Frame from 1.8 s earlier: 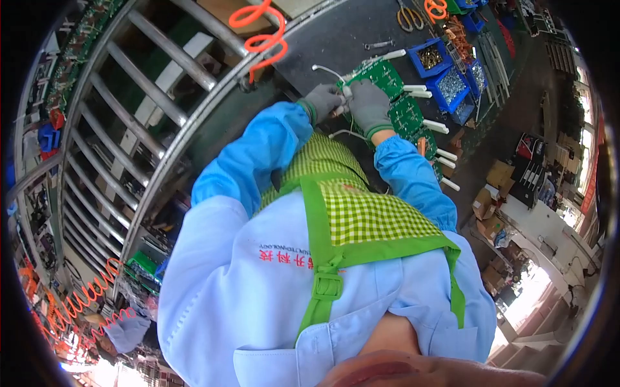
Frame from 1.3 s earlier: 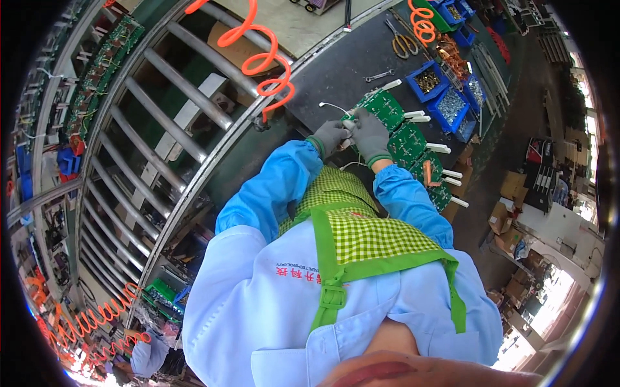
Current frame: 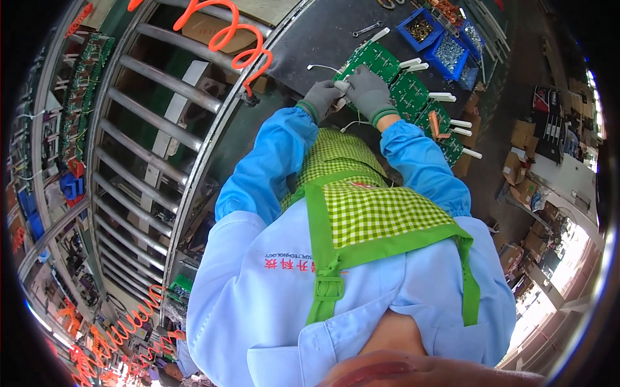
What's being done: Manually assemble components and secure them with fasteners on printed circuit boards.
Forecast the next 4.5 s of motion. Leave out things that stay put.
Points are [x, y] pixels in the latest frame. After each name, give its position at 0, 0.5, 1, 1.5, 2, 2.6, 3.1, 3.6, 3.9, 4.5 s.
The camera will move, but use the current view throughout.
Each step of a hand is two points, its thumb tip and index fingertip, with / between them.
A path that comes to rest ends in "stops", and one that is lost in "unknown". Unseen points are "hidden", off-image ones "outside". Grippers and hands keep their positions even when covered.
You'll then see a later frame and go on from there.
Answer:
bent copper strip: hidden hidden hidden hidden hidden hidden [428, 161] [437, 146] [448, 156] [368, 106]
left hand: [343, 89]/[348, 88] [339, 90]/[344, 89] [303, 118]/[310, 116] [372, 132]/[377, 130] [349, 100]/[351, 98] [350, 101]/[354, 98] [347, 102]/[352, 98] [350, 98]/[355, 99] [353, 98]/[357, 101] [355, 97]/[361, 100]
right hand: [347, 85]/[350, 81] [346, 94]/[348, 81] [431, 131]/[439, 125] [434, 144]/[434, 138] [442, 150]/[441, 146] [429, 150]/[435, 144] [421, 169]/[429, 161] [445, 147]/[440, 147] [459, 151]/[452, 153] [372, 114]/[379, 111]

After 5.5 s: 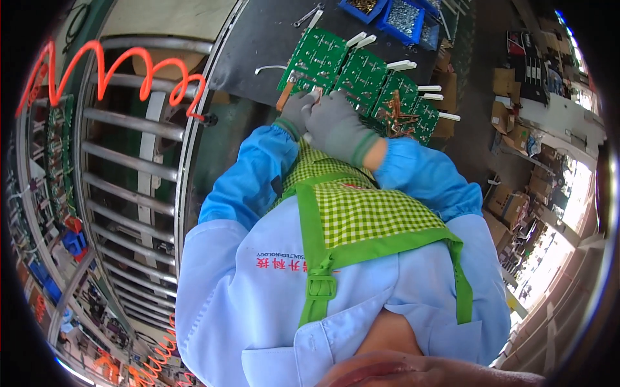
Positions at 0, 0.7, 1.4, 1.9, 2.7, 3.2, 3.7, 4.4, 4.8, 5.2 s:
bent copper strip: [317, 96] [298, 120] [296, 126] [293, 128] [296, 119] [307, 112] [310, 109] [313, 105] stops
left hand: [323, 104]/[319, 98] [304, 99]/[304, 102] [300, 103]/[302, 106] [295, 104]/[297, 108] [302, 98]/[303, 102] [312, 95]/[314, 97] [313, 95]/[317, 96] stops
right hand: [315, 129]/[319, 112] [420, 40]/[419, 35] [415, 32]/[413, 29] [413, 22]/[409, 19] [423, 18]/[422, 8] [318, 91]/[315, 82] [324, 94]/[318, 86] [323, 91]/[319, 87] [322, 87]/[320, 82] [324, 93]/[324, 88]

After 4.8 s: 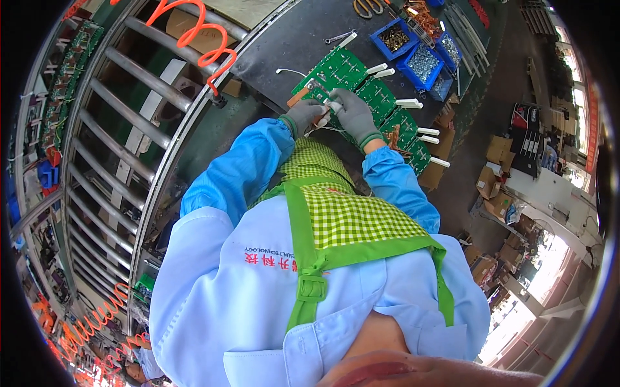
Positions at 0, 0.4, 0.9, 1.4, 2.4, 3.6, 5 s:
left hand: [326, 107]/[327, 111] [326, 109]/[329, 111] [326, 110]/[331, 109] [319, 110]/[323, 109] [321, 108]/[324, 108] [287, 75]/[294, 84] [339, 138]/[333, 135]
right hand: [333, 103]/[332, 98] [334, 109]/[334, 104] [332, 105]/[337, 102] [329, 107]/[333, 106] [329, 106]/[331, 103] [310, 102]/[316, 102] [277, 149]/[279, 150]

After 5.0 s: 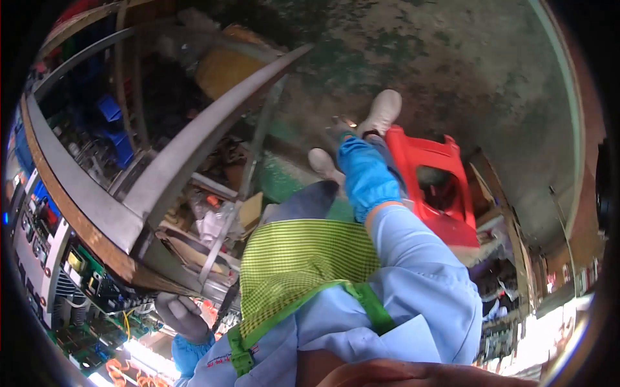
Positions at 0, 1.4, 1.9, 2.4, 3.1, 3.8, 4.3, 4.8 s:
bent copper strips: [347, 124] [373, 61] [359, 53] [373, 3] [63, 255] [61, 303] hidden hidden
left hand: [169, 301]/[175, 292] [133, 259]/[123, 256] [151, 284]/[138, 283] [189, 267]/[185, 257] [175, 335]/[169, 316] [114, 309]/[128, 310] [130, 316]/[134, 312] [160, 333]/[153, 313]
right hand: [327, 131]/[334, 120] [376, 76]/[374, 70] [371, 60]/[373, 56] [348, 109]/[341, 101] [48, 273]/[35, 249] [97, 334]/[84, 320] [90, 312]/[90, 308] [84, 324]/[78, 320]

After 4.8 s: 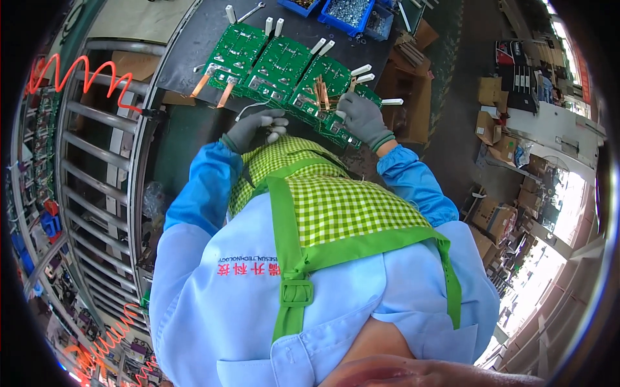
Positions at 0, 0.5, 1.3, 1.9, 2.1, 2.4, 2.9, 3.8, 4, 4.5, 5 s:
bent copper strip: [349, 92] [341, 66] [276, 97] [260, 96] [261, 98] [262, 101] [248, 115] [251, 111] stops
left hand: [271, 115]/[282, 112] [251, 101]/[258, 96] [255, 91]/[259, 90] [255, 90]/[262, 88] [262, 91]/[264, 90] [260, 93]/[263, 95] [248, 100]/[252, 104] [252, 101]/[253, 104] [253, 100]/[254, 104] [253, 97]/[255, 100] [255, 96]/[258, 98]
right hand: [340, 114]/[342, 111] [336, 86]/[335, 79] [283, 107]/[286, 102] [259, 116]/[261, 108] [258, 118]/[258, 110] [356, 20]/[357, 12] [367, 32]/[368, 26] [359, 15]/[355, 8] [350, 18]/[345, 12] [349, 16]/[348, 13] outside

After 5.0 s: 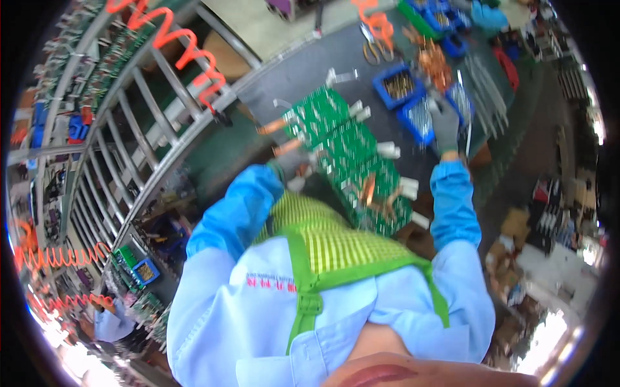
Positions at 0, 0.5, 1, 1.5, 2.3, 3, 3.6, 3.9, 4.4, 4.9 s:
right hand: [429, 106]/[429, 99] [322, 151]/[321, 145] [326, 146]/[324, 139] [326, 153]/[324, 149] [394, 134]/[397, 131] [436, 134]/[437, 132] [433, 137]/[434, 130] [441, 138]/[442, 137] [341, 156]/[338, 147] [323, 154]/[320, 148]

